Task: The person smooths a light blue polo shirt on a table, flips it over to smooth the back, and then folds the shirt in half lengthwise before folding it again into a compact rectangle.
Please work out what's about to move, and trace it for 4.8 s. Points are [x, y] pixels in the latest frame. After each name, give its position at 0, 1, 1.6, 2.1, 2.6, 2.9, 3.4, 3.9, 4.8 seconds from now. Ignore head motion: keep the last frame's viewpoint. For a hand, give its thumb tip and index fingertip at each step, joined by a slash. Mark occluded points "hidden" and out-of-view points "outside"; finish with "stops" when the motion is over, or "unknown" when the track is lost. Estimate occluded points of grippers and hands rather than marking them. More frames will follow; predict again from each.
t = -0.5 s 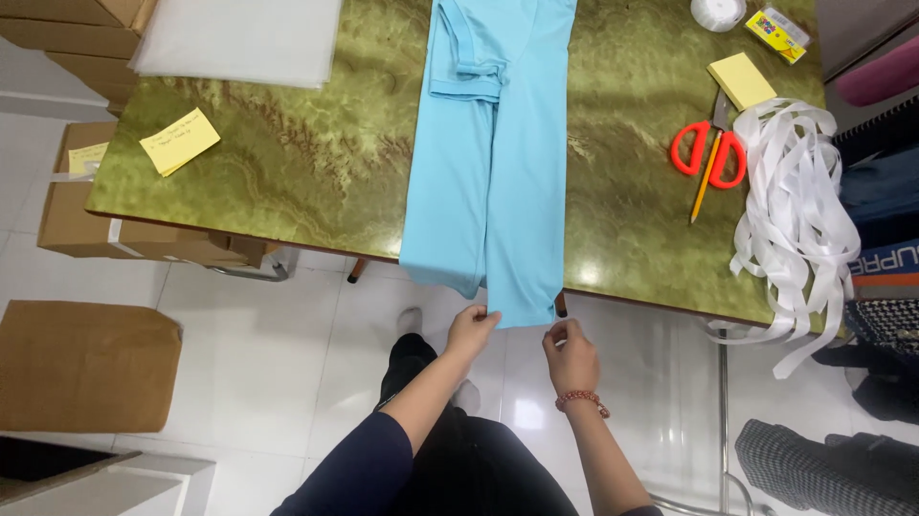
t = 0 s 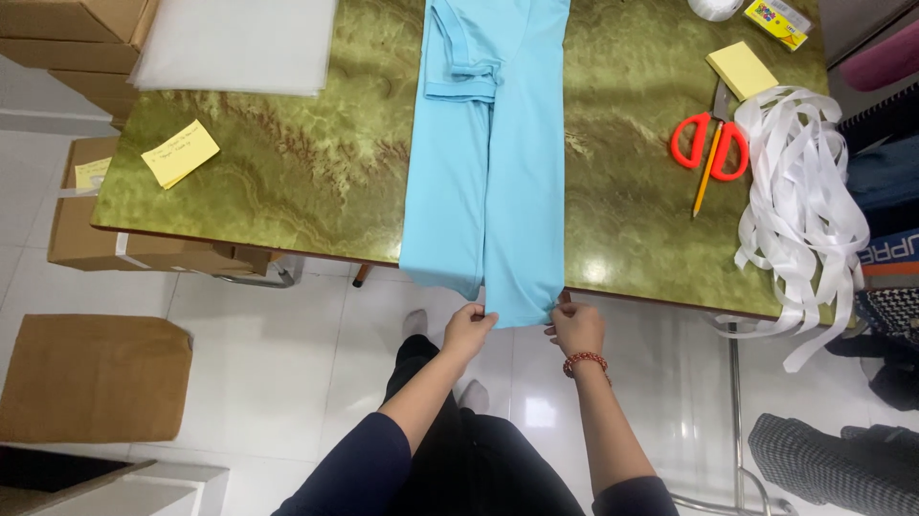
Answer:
left hand: [495, 316]/[491, 315] [489, 320]/[484, 318] [488, 323]/[482, 320] [431, 299]/[422, 291] [408, 271]/[407, 278] [402, 275]/[396, 281] [488, 299]/[477, 284] [478, 307]/[476, 309] [468, 285]/[460, 254]
right hand: [555, 315]/[554, 311] [552, 306]/[547, 305] [541, 306]/[542, 304] [573, 304]/[575, 307] [561, 273]/[571, 282] [560, 274]/[569, 284] [552, 284]/[569, 273] [543, 276]/[574, 252] [533, 337]/[537, 342]

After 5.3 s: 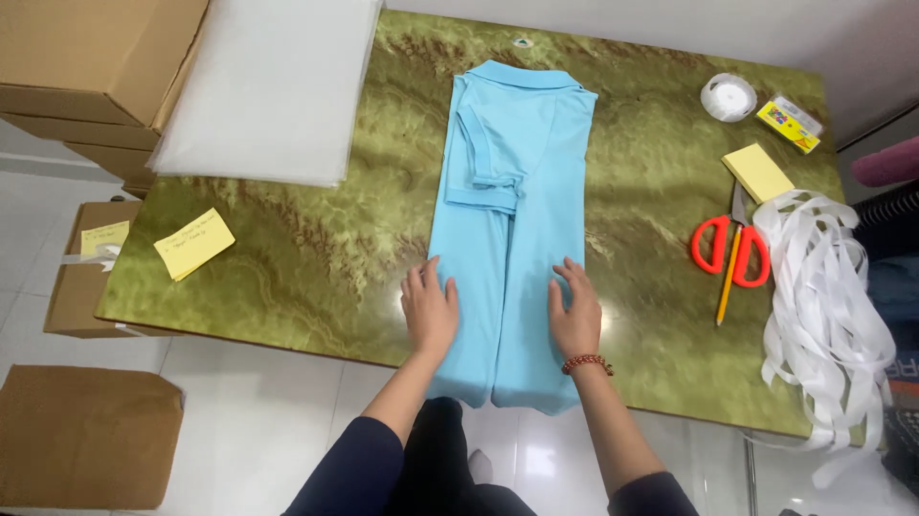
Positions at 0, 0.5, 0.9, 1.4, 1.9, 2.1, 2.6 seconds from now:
left hand: [450, 284]/[436, 262] [431, 289]/[425, 290] [431, 292]/[426, 293] [428, 294]/[423, 303] [419, 339]/[409, 352] [409, 340]/[400, 353] [423, 350]/[402, 361]
right hand: [553, 284]/[552, 269] [528, 263]/[541, 237] stops

